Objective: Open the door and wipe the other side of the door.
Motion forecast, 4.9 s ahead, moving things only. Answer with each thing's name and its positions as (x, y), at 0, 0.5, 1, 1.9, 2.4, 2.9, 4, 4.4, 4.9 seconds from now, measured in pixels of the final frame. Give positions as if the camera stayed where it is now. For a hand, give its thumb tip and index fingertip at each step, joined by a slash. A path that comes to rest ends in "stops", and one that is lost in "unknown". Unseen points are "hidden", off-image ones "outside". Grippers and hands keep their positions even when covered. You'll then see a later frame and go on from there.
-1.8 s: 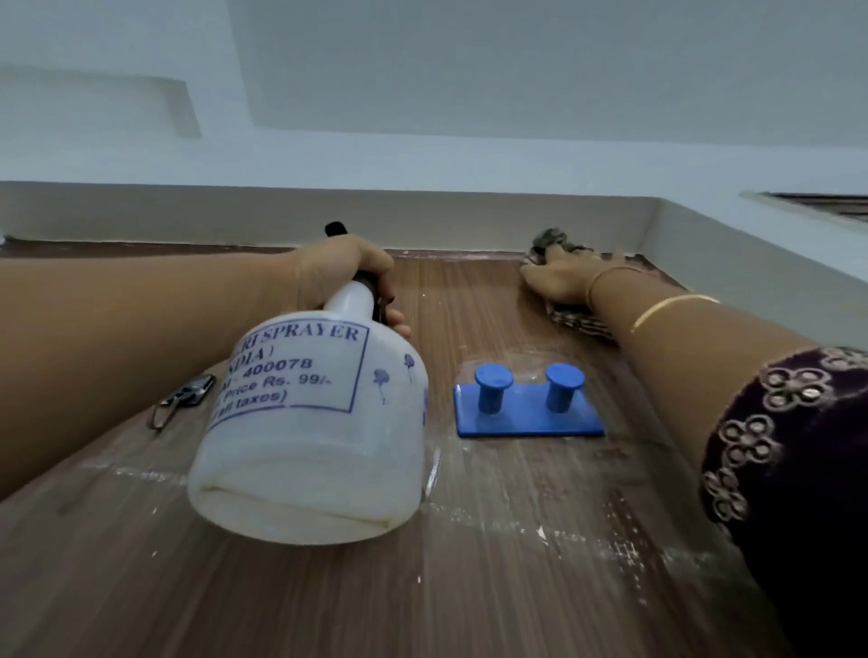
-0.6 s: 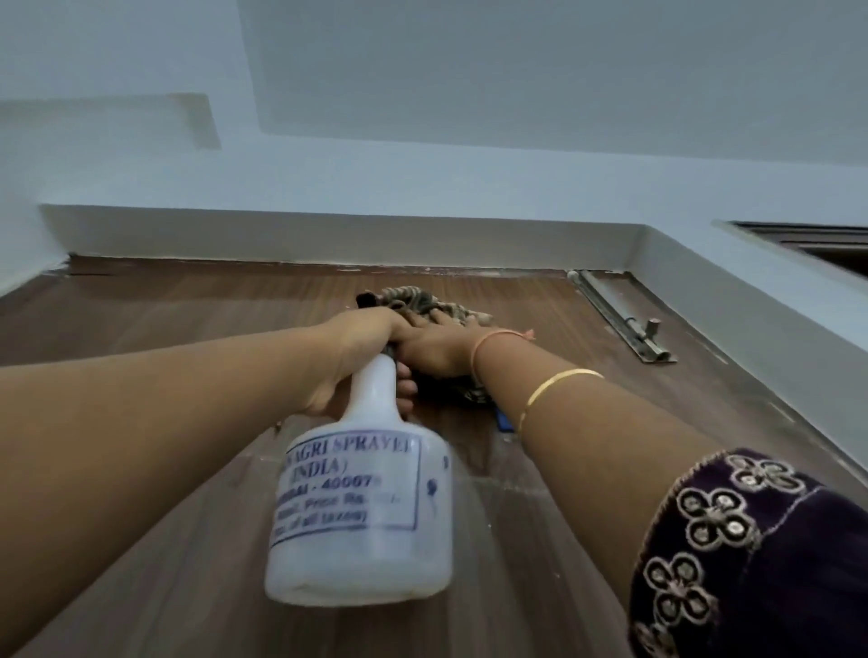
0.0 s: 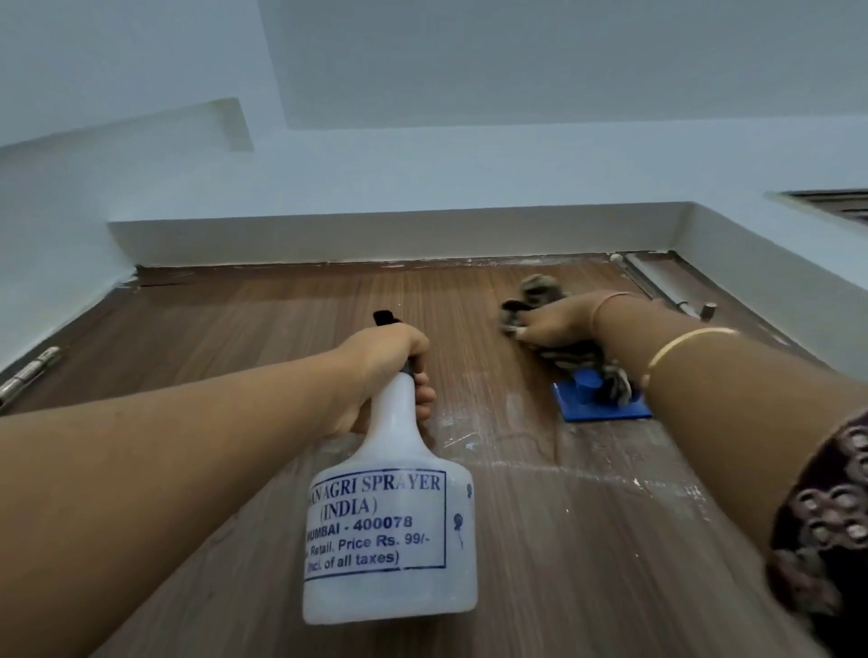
white spray bottle with black trigger: (391, 495) (386, 528) (397, 539) (689, 444) (726, 369) (722, 384) (683, 413) (675, 416) (733, 456)
checked cleaning cloth: (559, 332) (491, 346) (700, 368) (756, 401) (790, 416) (794, 420) (679, 279) (681, 278) (743, 345)
left hand: (423, 379)/(425, 382) (425, 405)/(427, 406) (454, 409)/(457, 416) (710, 325)/(730, 332) (790, 262)/(794, 273) (777, 291)/(783, 298) (707, 315)/(710, 316) (714, 325)/(712, 323) (764, 356)/(770, 358)
right hand: (522, 337)/(518, 333) (468, 355)/(458, 340) (656, 356)/(626, 351) (735, 384)/(704, 384) (763, 396)/(741, 383) (763, 397)/(754, 385) (672, 277)/(658, 277) (656, 279)/(650, 283) (718, 329)/(695, 324)

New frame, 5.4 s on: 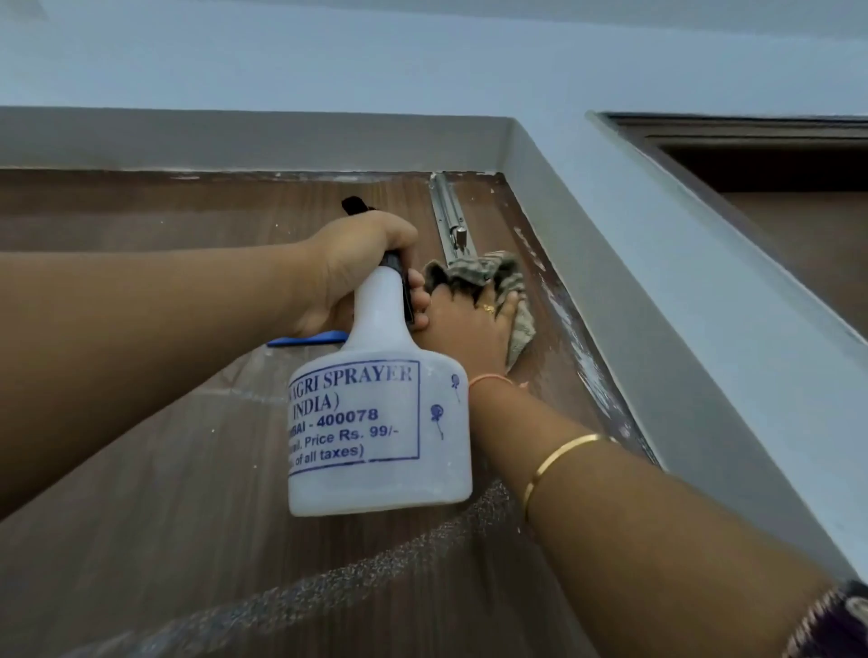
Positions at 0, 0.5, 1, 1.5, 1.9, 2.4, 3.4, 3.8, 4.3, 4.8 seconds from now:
white spray bottle with black trigger: (380, 387) (340, 412) (200, 476) (123, 517) (115, 469) (100, 468) (58, 494) (96, 493) (143, 492) (131, 480)
checked cleaning cloth: (488, 305) (484, 347) (451, 349) (433, 369) (406, 361) (328, 323) (314, 354) (363, 381) (379, 420) (398, 353)
left hand: (411, 268)/(417, 270) (376, 277)/(377, 284) (278, 313)/(276, 320) (243, 333)/(239, 346) (204, 305)/(203, 315) (198, 305)/(184, 322) (156, 325)/(154, 340) (188, 332)/(184, 345) (229, 339)/(226, 352) (219, 326)/(219, 339)
right hand: (418, 312)/(435, 282) (428, 333)/(429, 309) (396, 326)/(398, 300) (376, 348)/(382, 323) (344, 333)/(360, 279) (260, 338)/(276, 322) (258, 357)/(275, 353) (290, 357)/(336, 371) (318, 376)/(356, 399) (312, 314)/(344, 284)

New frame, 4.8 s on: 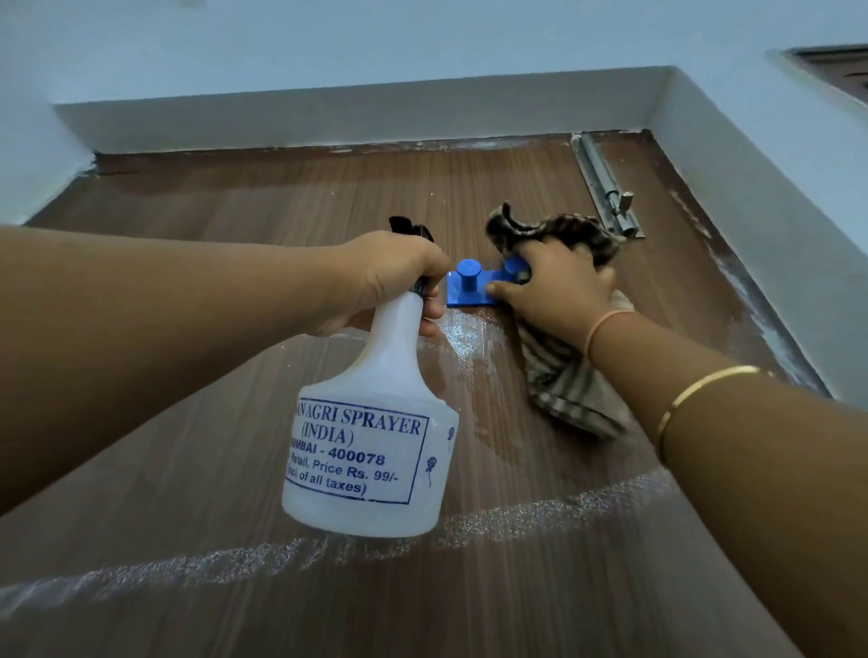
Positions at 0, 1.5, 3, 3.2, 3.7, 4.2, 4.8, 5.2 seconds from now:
white spray bottle with black trigger: (377, 410) (375, 423) (603, 510) (626, 523) (634, 549) (606, 650) outside (421, 649)
checked cleaning cloth: (563, 319) (619, 335) (706, 354) (744, 439) (704, 338) (728, 427) (739, 456) (618, 481)
left hand: (434, 288)/(440, 299) (430, 305)/(435, 316) (637, 343)/(657, 355) (659, 350)/(680, 365) (664, 369)/(685, 384) (645, 421)/(669, 441) (616, 443)/(623, 461) (500, 425)/(524, 446)
right hand: (486, 279)/(507, 251) (527, 314)/(531, 303) (631, 317)/(622, 284) (655, 396)/(652, 357) (630, 304)/(641, 278) (640, 376)/(645, 345) (668, 411)/(665, 406) (554, 447)/(556, 452)

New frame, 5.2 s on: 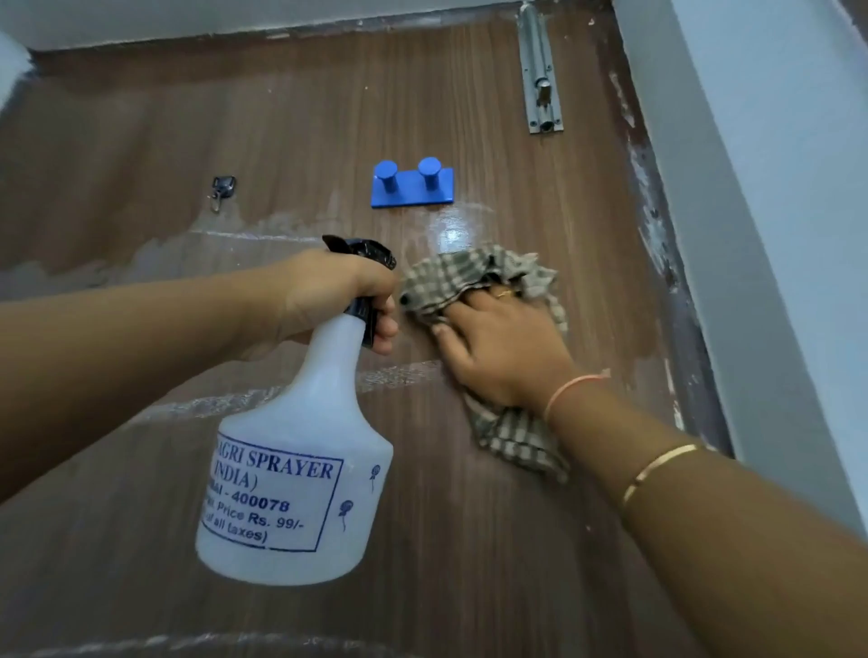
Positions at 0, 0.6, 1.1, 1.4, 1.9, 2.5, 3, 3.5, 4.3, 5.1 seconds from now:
white spray bottle with black trigger: (309, 438) (187, 439) (183, 449) (64, 475) outside outside outside (43, 432) (93, 309) (90, 293)
checked cleaning cloth: (491, 346) (462, 289) (511, 327) (504, 350) (246, 406) (403, 310) (381, 273) (344, 228) (299, 244) (246, 225)
left hand: (379, 303)/(388, 317) (262, 311)/(264, 322) (257, 329)/(261, 333) (196, 347)/(200, 357) (100, 347)/(100, 354) (60, 338)/(62, 357) (72, 313)/(82, 328) (137, 306)/(125, 320) (134, 205)/(130, 213) (121, 206)/(120, 215)
right hand: (436, 321)/(453, 328) (407, 252)/(433, 238) (472, 285)/(494, 294) (455, 309)/(490, 286) (194, 380)/(222, 392) (355, 271)/(388, 253) (328, 238)/(353, 217) (289, 197)/(318, 190) (239, 210)/(265, 203) (186, 192)/(216, 195)

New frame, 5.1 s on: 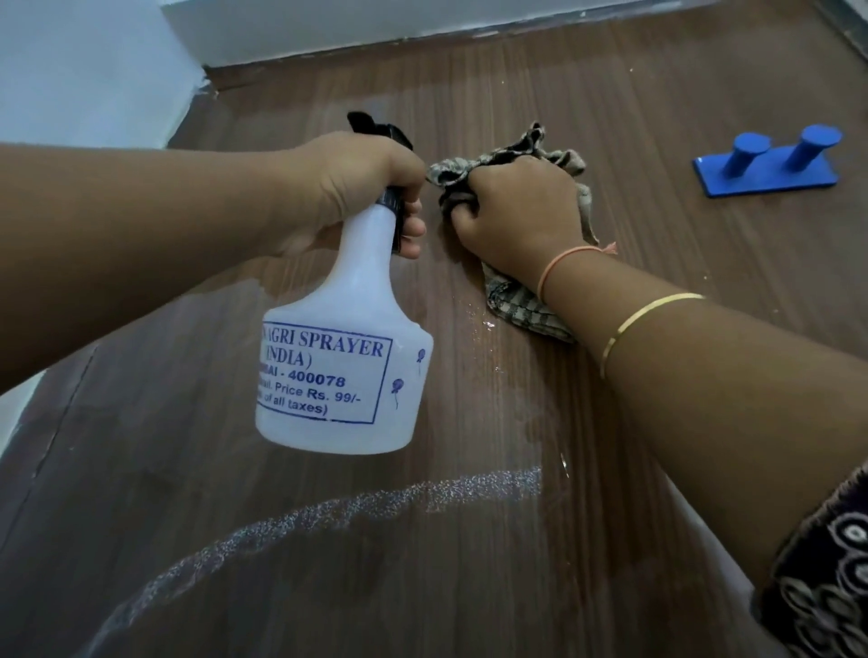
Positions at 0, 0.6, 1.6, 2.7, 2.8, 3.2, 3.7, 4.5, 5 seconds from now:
white spray bottle with black trigger: (353, 315) (313, 348) (178, 380) outside outside outside outside outside outside
checked cleaning cloth: (522, 228) (577, 259) (376, 347) (372, 318) (381, 300) (219, 331) (169, 303) (94, 400) (76, 448)
left hand: (408, 198)/(412, 208) (368, 224)/(375, 229) (264, 239)/(272, 256) (53, 322)/(20, 310) (6, 300)/outside outside outside outside outside
right hand: (459, 186)/(481, 192) (527, 221)/(535, 222) (315, 305)/(330, 300) (318, 273)/(344, 274) (332, 260)/(362, 260) (168, 300)/(195, 288) (112, 275)/(136, 256) (14, 386)/(44, 358) (2, 447)/(44, 440)

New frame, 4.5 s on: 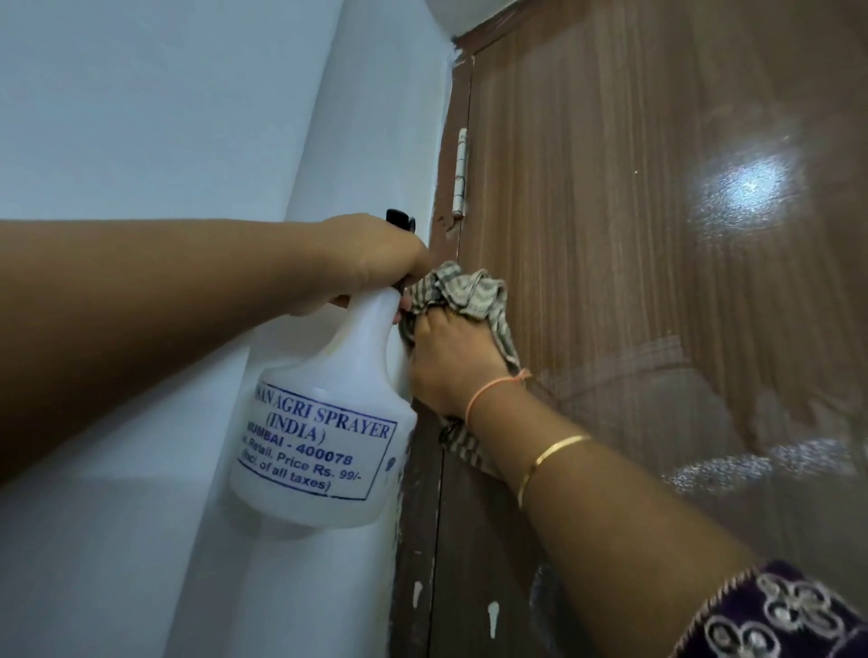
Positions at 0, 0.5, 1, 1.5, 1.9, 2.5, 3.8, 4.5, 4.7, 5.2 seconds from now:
white spray bottle with black trigger: (335, 400) (343, 393) (339, 390) (347, 401) (338, 406) (480, 576) outside hidden hidden hidden
checked cleaning cloth: (458, 353) (459, 392) (488, 285) (477, 338) (472, 465) (772, 383) outside hidden hidden hidden
left hand: (410, 278)/(413, 283) (408, 277)/(412, 284) (410, 269)/(414, 281) (412, 284)/(417, 294) (409, 293)/(412, 302) (548, 387)/(553, 402) outside unknown
right hand: (413, 343)/(416, 321) (420, 390)/(433, 386) (447, 267)/(455, 258) (423, 329)/(428, 304) (422, 467)/(432, 446) (701, 356)/(722, 358) outside unknown

